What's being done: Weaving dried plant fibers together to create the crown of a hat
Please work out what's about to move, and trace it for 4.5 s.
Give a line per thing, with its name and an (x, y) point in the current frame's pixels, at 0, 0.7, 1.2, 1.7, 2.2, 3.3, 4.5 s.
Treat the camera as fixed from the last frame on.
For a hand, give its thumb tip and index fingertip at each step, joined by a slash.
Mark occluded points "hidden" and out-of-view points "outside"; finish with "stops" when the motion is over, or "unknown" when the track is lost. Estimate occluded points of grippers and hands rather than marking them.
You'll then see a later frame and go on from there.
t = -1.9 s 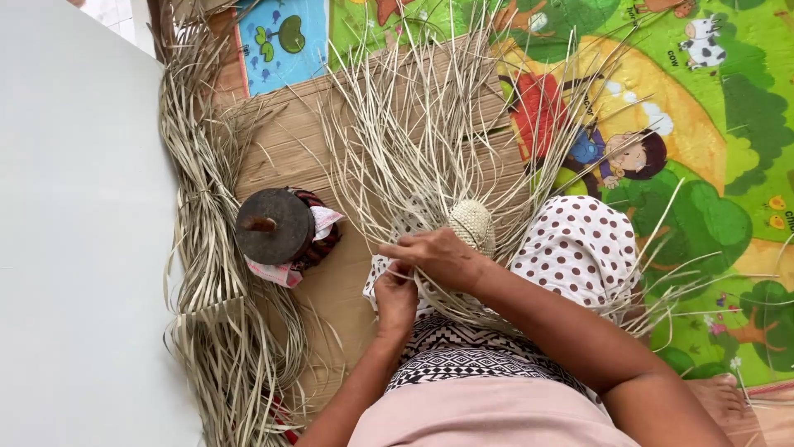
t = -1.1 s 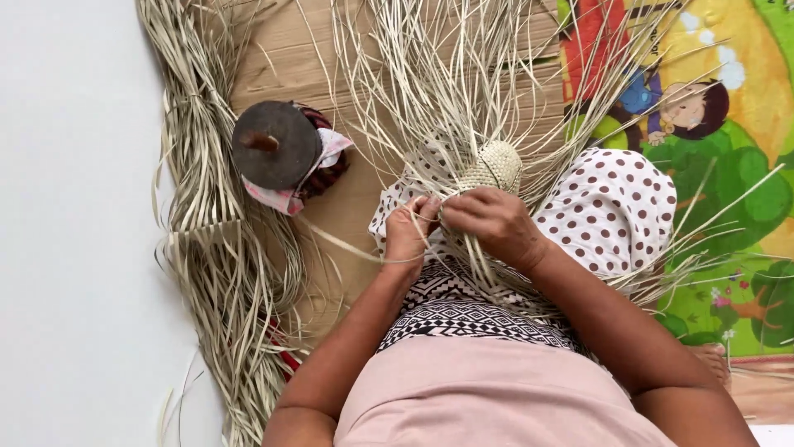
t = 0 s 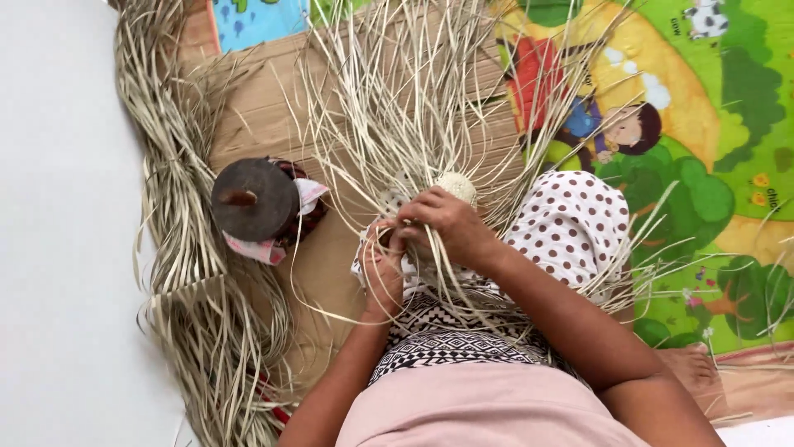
left hand: (403, 226)/(397, 220) (408, 232)/(407, 240) (408, 235)/(414, 238) (410, 247)/(412, 244) (400, 223)/(397, 222) (410, 231)/(410, 233) (410, 232)/(413, 232)
right hand: (406, 230)/(398, 217) (415, 240)/(405, 237) (415, 247)/(410, 244) (409, 256)/(410, 251) (389, 231)/(392, 230) (395, 227)/(393, 223) (425, 241)/(418, 238)

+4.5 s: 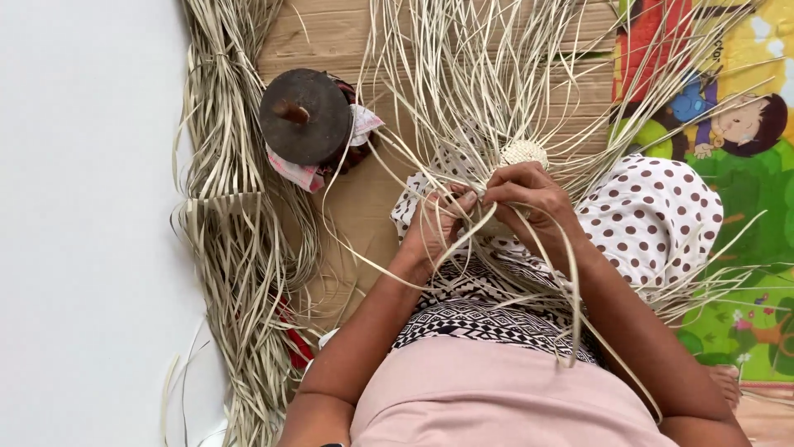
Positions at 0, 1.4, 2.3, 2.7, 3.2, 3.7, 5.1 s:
left hand: (476, 195)/(477, 195) (467, 186)/(463, 188) (494, 194)/(497, 194) (483, 189)/(479, 185) (487, 197)/(483, 190) (487, 196)/(480, 199) (482, 194)/(475, 195)
right hand: (490, 208)/(484, 204) (480, 211)/(471, 208) (491, 185)/(485, 182) (496, 176)/(491, 173) (490, 218)/(485, 205) (495, 235)/(484, 231) (488, 234)/(481, 224)

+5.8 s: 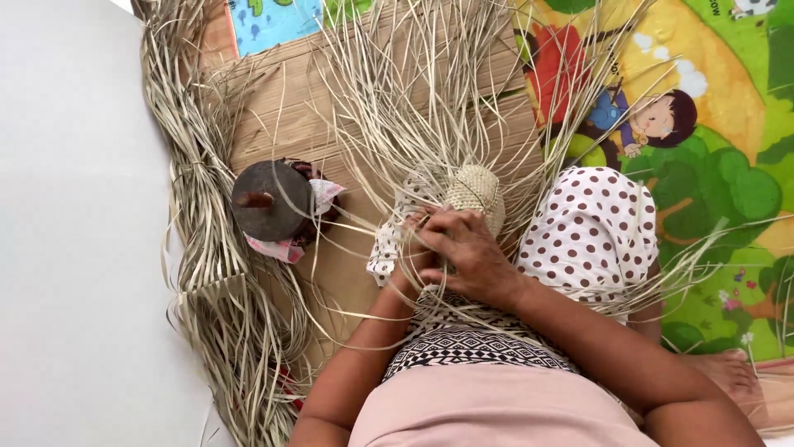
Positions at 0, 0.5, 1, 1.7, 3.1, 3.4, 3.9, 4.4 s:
partly woven straw hat crown with loose fibers: (473, 204) (419, 188) (536, 211) (529, 209) (503, 238) (507, 229) (510, 218) (522, 225)
left hand: (450, 207)/(447, 218) (316, 148)/(317, 153) (361, 182)/(358, 182) (529, 125)/(522, 81) (484, 265)/(483, 263) (483, 249)/(477, 261) (488, 222)/(483, 219) (506, 241)/(503, 230)
right hand: (418, 278)/(416, 245) (600, 295)/(586, 284) (670, 213)/(709, 181) (519, 261)/(535, 259) (646, 263)/(642, 272) (663, 224)/(664, 215) (508, 217)/(496, 213) (513, 228)/(504, 222)

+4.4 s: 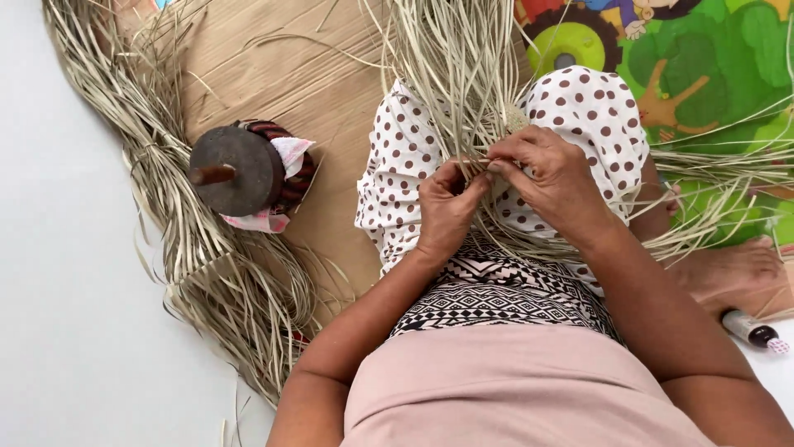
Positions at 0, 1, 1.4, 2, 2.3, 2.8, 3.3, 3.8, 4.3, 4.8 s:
partly woven straw hat crown with loose fibers: (506, 151) (510, 159) (496, 148) (491, 139) (486, 144) (490, 151) (492, 139) (481, 151) (488, 138) (488, 139)
left hand: (491, 173)/(486, 160) (500, 174)/(497, 175) (429, 198)/(429, 182) (451, 165)/(453, 170) (458, 175)/(461, 173) (451, 179)/(455, 172) (447, 171)/(451, 165) (444, 159)/(444, 156) (456, 163)/(459, 165) (443, 153)/(447, 149)
right hand: (496, 157)/(485, 151) (321, 259)/(295, 254) (473, 147)/(461, 122) (480, 193)/(474, 143) (456, 176)/(446, 166) (444, 162)/(438, 156) (460, 199)/(449, 189) (444, 143)/(432, 128) (440, 164)/(436, 163) (450, 159)/(446, 152)

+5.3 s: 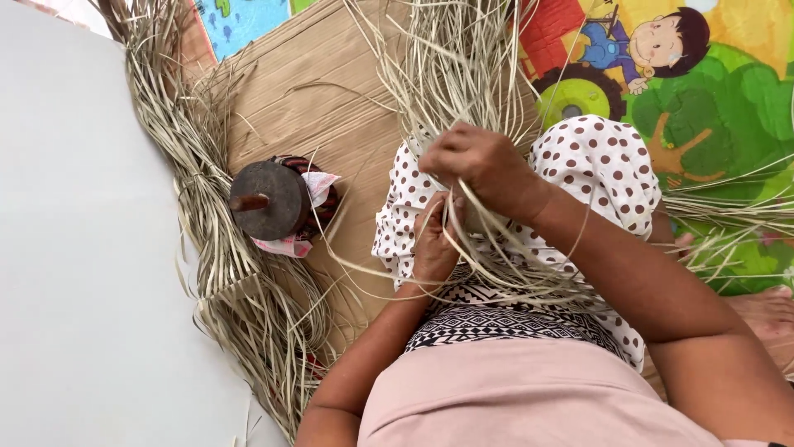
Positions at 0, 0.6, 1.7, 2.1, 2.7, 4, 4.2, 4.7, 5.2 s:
partly woven straw hat crown with loose fibers: (489, 189) (494, 182) (486, 196) (483, 195) (492, 178) (474, 186) stops
left hand: (460, 199)/(467, 206) (463, 204)/(461, 203) (468, 201)/(469, 204) (466, 190)/(471, 195) (465, 188)/(464, 195) (442, 192)/(440, 195) (441, 192)/(440, 190) (444, 193)/(442, 191) (452, 193)/(449, 193)
right hand: (432, 179)/(428, 170) (465, 197)/(459, 185) (443, 182)/(449, 178) (462, 183)/(461, 181) (472, 218)/(455, 214) (491, 193)/(498, 191) (490, 194)/(497, 190) (485, 197)/(497, 192) (483, 198)/(501, 193)

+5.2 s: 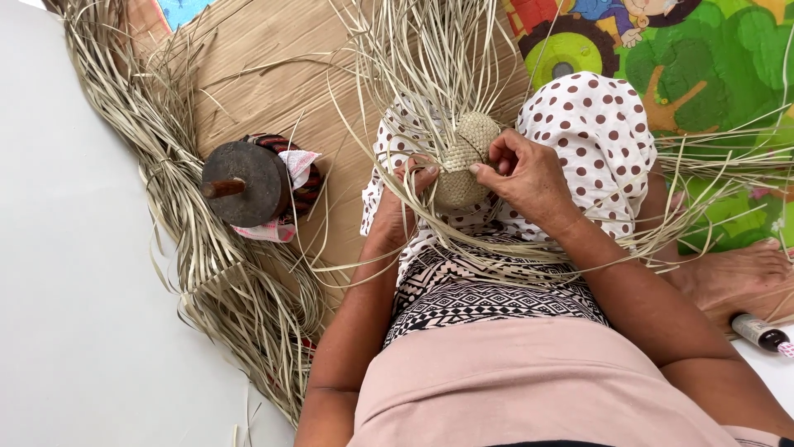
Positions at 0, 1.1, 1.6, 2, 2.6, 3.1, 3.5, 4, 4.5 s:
left hand: (441, 167)/(438, 166) (445, 171)/(441, 169) (448, 170)/(446, 169) (452, 168)/(445, 164) (461, 177)/(455, 168) (442, 163)/(445, 167) (463, 179)/(454, 173) (447, 173)/(439, 173) (439, 170)/(435, 171)
right hand: (474, 169)/(493, 163) (470, 175)/(492, 165) (468, 175)/(489, 165) (456, 159)/(452, 146) (441, 150)/(433, 153) (444, 178)/(432, 176) (424, 134)/(418, 137) (443, 159)/(446, 156) (450, 188)/(441, 182)

